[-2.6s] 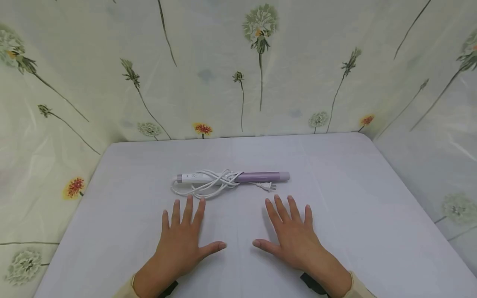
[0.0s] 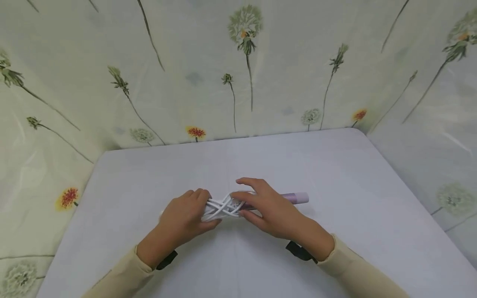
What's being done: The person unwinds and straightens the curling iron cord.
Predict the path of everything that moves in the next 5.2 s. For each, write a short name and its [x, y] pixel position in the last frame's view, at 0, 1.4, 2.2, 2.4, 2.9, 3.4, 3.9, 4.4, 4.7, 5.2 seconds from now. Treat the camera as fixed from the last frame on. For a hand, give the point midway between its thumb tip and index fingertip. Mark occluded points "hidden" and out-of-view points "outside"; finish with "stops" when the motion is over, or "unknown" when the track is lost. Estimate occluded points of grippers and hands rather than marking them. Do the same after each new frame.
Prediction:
purple and white curling iron with cord: [238, 205] [226, 182] [226, 179] [237, 196] [247, 212] [225, 189] [225, 192] [234, 209] [233, 220] [225, 207]
left hand: [222, 209] [216, 198] [222, 197] [228, 205] [232, 213] [215, 200] [214, 200] [223, 217] [223, 221] [218, 210]
right hand: [245, 203] [246, 234] [269, 197] [282, 180] [327, 150] [323, 185] [333, 189] [254, 183] [253, 201] [310, 194]

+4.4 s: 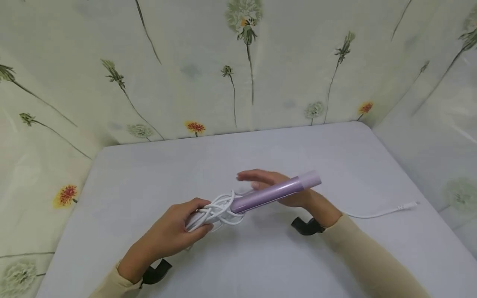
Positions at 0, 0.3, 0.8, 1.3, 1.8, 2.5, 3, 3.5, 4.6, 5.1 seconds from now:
purple and white curling iron with cord: [234, 207] [233, 218] [225, 205] [217, 193] [215, 207] [210, 191] [231, 239] [234, 254] [206, 196] [207, 212]
left hand: [223, 215] [223, 219] [218, 208] [206, 190] [208, 212] [205, 204] [220, 238] [222, 244] [205, 204] [201, 205]
right hand: [255, 180] [254, 198] [313, 192] [305, 202] [345, 139] [268, 175] [215, 191] [217, 212] [288, 217] [281, 174]

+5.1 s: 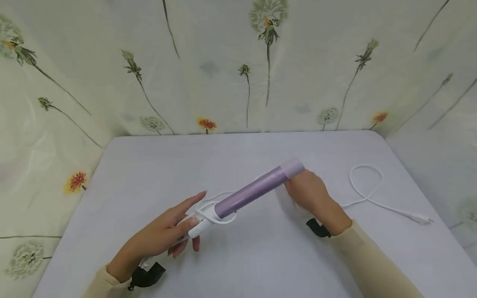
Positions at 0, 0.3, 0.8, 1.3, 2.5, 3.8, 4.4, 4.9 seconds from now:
purple and white curling iron with cord: [218, 211] [223, 220] [164, 164] [206, 232] [181, 163] [174, 161] [174, 156] [173, 155]
left hand: [212, 203] [218, 216] [175, 183] [201, 228] [181, 174] [167, 169] [167, 162] [164, 164]
right hand: [292, 177] [316, 148] [319, 180] [334, 141] [318, 164] [325, 176] [320, 177] [265, 192]

